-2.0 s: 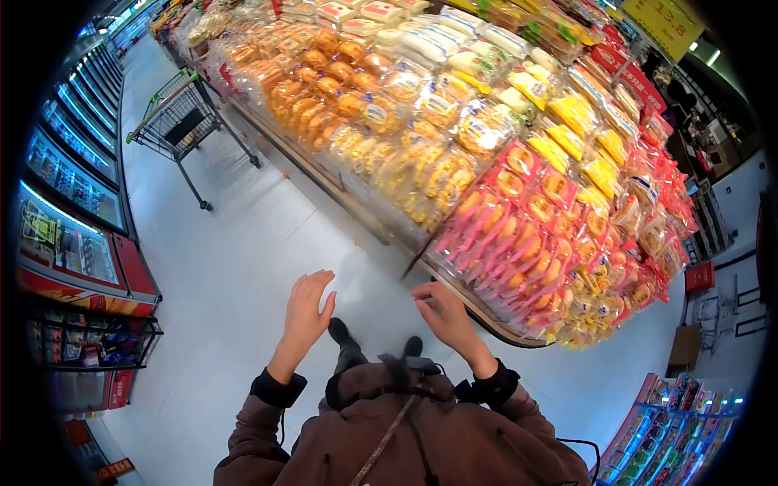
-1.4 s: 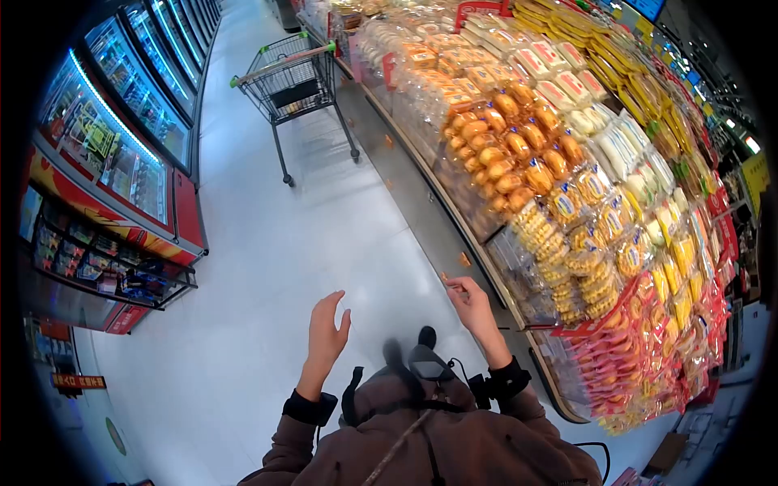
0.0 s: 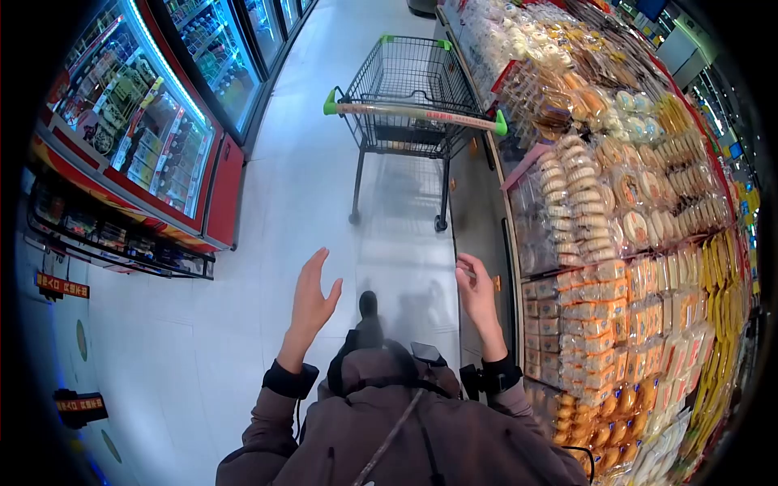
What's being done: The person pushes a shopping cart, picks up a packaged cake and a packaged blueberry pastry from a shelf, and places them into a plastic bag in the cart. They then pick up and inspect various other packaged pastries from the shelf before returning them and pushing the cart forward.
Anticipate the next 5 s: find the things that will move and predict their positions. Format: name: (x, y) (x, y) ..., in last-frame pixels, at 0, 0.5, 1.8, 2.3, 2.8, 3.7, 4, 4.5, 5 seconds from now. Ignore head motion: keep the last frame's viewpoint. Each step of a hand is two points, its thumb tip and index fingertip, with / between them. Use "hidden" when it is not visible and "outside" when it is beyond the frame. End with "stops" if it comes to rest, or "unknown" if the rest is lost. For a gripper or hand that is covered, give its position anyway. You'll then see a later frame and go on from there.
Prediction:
shopping cart with green corners: (411, 97) (411, 97) (411, 101) (405, 115) (401, 134) (410, 169) (403, 174) (398, 168) (390, 168)
yellow packaged cake: hidden hidden (408, 78) (394, 97) (387, 123) (396, 180) (384, 187) (363, 183) (346, 178)
clear plastic bag: (399, 125) (399, 125) (391, 128) (385, 143) (380, 161) (385, 198) (382, 202) (377, 197) (368, 192)
left hand: (338, 281)/(326, 252) (342, 165)/(339, 138) (364, 118)/(355, 116) (351, 147)/(344, 146) (346, 183)/(339, 183) (356, 262)/(347, 260) (359, 274)/(350, 270) (363, 269)/(353, 256) (278, 181)/(277, 172)
right hand: (456, 272)/(460, 257) (438, 180)/(445, 162) (462, 126)/(466, 126) (462, 158)/(466, 154) (465, 194)/(469, 190) (481, 261)/(487, 255) (484, 270)/(483, 260) (482, 265)/(488, 261) (472, 208)/(471, 200)

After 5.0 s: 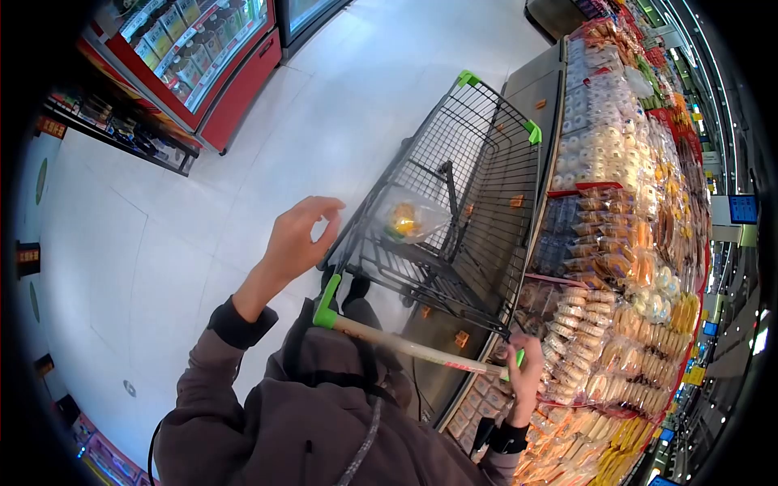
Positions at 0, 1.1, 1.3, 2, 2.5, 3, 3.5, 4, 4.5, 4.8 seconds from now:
yellow packaged cake: (405, 220) (407, 211) (406, 216) (404, 223) (415, 214) (427, 220) (545, 232) (553, 404) (513, 465) (496, 479)
clear plastic bag: (407, 219) (405, 221) (403, 226) (402, 234) (418, 230) (428, 219) (436, 224) stops
left hand: (335, 219)/(340, 206) (369, 184)/(376, 176) (375, 182)/(383, 173) (378, 198)/(385, 190) (371, 204)/(379, 198) (378, 213)/(386, 205) (479, 251)/(495, 215) (557, 397)/(571, 366) (521, 463)/(534, 445) (505, 476)/(515, 462)
right hand: (510, 348)/(515, 342) (407, 221)/(404, 217) (406, 222)/(405, 218) (397, 221)/(397, 215) (415, 225)/(414, 214) (430, 229)/(429, 214) (559, 233)/(556, 215) (584, 400)/(571, 389) (540, 464)/(529, 454) (522, 480)/(509, 472)

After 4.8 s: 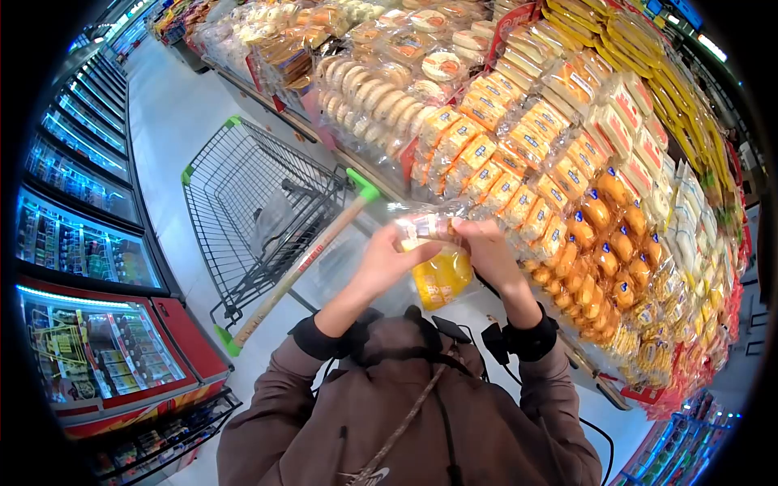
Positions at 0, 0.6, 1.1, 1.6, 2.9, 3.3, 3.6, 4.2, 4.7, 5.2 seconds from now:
yellow packaged cake: (438, 261) (494, 215) (526, 227) (517, 232) (513, 226) (515, 227) (513, 229) (507, 235) (505, 240) (495, 257)
left hand: (436, 247)/(434, 221) (476, 190)/(476, 169) (482, 202)/(490, 174) (489, 183)/(500, 187) (483, 174)/(494, 190) (489, 198)/(500, 191) (481, 211)/(496, 192) (477, 212)/(490, 194) (480, 211)/(490, 198) (470, 234)/(485, 223)
right hand: (459, 218)/(441, 235) (532, 231)/(518, 216) (543, 245)/(553, 214) (567, 239)/(550, 225) (571, 223)/(557, 204) (582, 232)/(558, 213) (558, 240)/(547, 219) (547, 248)/(536, 233) (541, 254)/(533, 235) (529, 270)/(522, 254)

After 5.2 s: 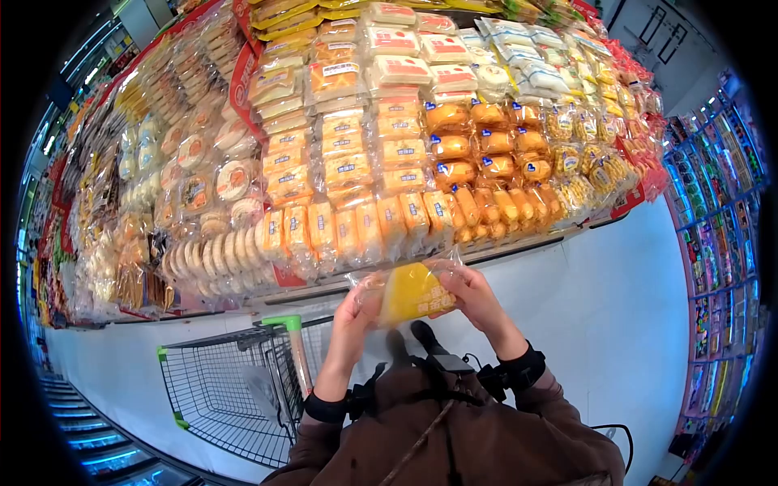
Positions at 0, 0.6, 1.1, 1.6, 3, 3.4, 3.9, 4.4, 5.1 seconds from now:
yellow packaged cake: (411, 292) (472, 306) (597, 318) (648, 298) (691, 206) (690, 204) (687, 182) (685, 168) (649, 91)
left hand: (377, 298)/(379, 274) (440, 307)/(440, 283) (580, 323)/(580, 303) (640, 306)/(640, 283) (685, 201)/(683, 197) (689, 203)/(686, 195) (684, 183)/(673, 179) (685, 169)/(675, 163) (660, 94)/(644, 86)
right hand: (443, 275)/(427, 265) (504, 299)/(490, 285) (612, 322)/(606, 297) (650, 305)/(649, 288) (697, 205)/(685, 197) (690, 192)/(678, 191) (693, 171)/(679, 170) (687, 158)/(674, 163) (685, 140)/(673, 138)

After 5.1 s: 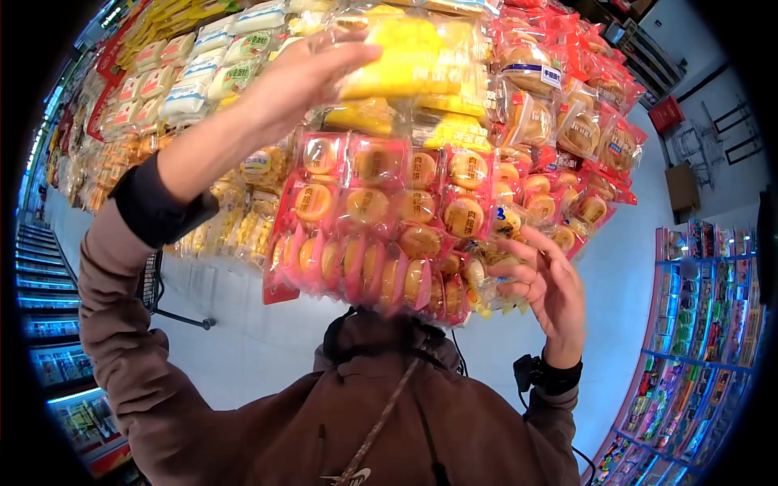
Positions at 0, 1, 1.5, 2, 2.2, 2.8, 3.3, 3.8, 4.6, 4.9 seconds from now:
yellow packaged cake: (401, 57) (392, 24) (380, 28) (376, 27) (370, 30) (381, 32) (382, 31) (370, 40) stops
left hand: (375, 52)/(369, 44) (441, 46)/(427, 32) (417, 26)/(411, 20) (411, 24)/(411, 23) (411, 23)/(413, 16) (362, 57)/(393, 18) (377, 59)/(410, 20) (411, 70)/(432, 49) (181, 218)/(181, 179) (206, 275)/(200, 249)
right hand: (561, 255)/(523, 226) (571, 261)/(541, 240) (560, 260)/(533, 241) (559, 259)/(526, 242) (557, 257)/(524, 239) (554, 259)/(521, 239) (556, 265)/(526, 243) (556, 265)/(526, 244) (521, 263)/(481, 234) (464, 273)/(426, 246)

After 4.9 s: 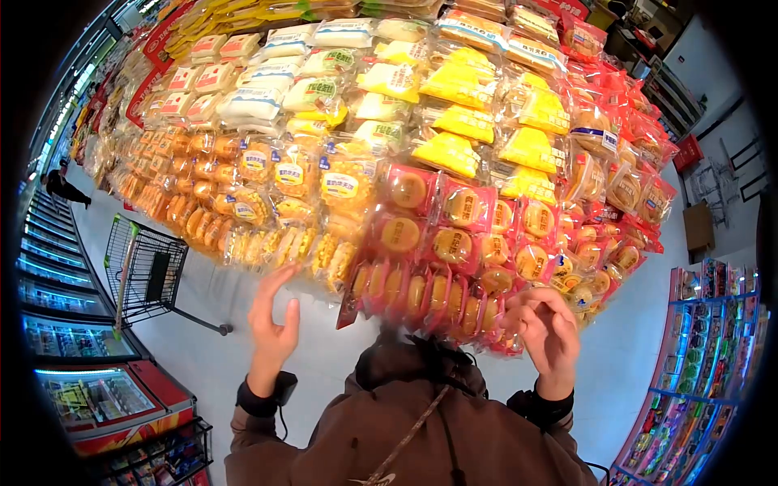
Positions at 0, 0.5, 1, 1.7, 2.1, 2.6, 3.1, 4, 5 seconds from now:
shopping cart with green corners: (143, 270) (143, 270) (143, 270) (143, 270) (143, 270) (143, 270) (143, 270) (99, 259) (103, 260)
left hand: (292, 297)/(289, 269) (296, 292)/(294, 265) (290, 380)/(276, 358) (265, 446)/(242, 433) (201, 437)/(186, 428) (169, 412)/(158, 404) (130, 350)/(122, 343) (116, 317)/(108, 307) (124, 324)/(125, 327)
right hand: (560, 314)/(525, 290) (471, 349)/(440, 320) (452, 404)/(416, 373) (342, 419)/(328, 388) (215, 402)/(213, 383) (168, 361)/(171, 351) (130, 280)/(133, 277) (126, 259)/(120, 250) (133, 251)/(135, 249)

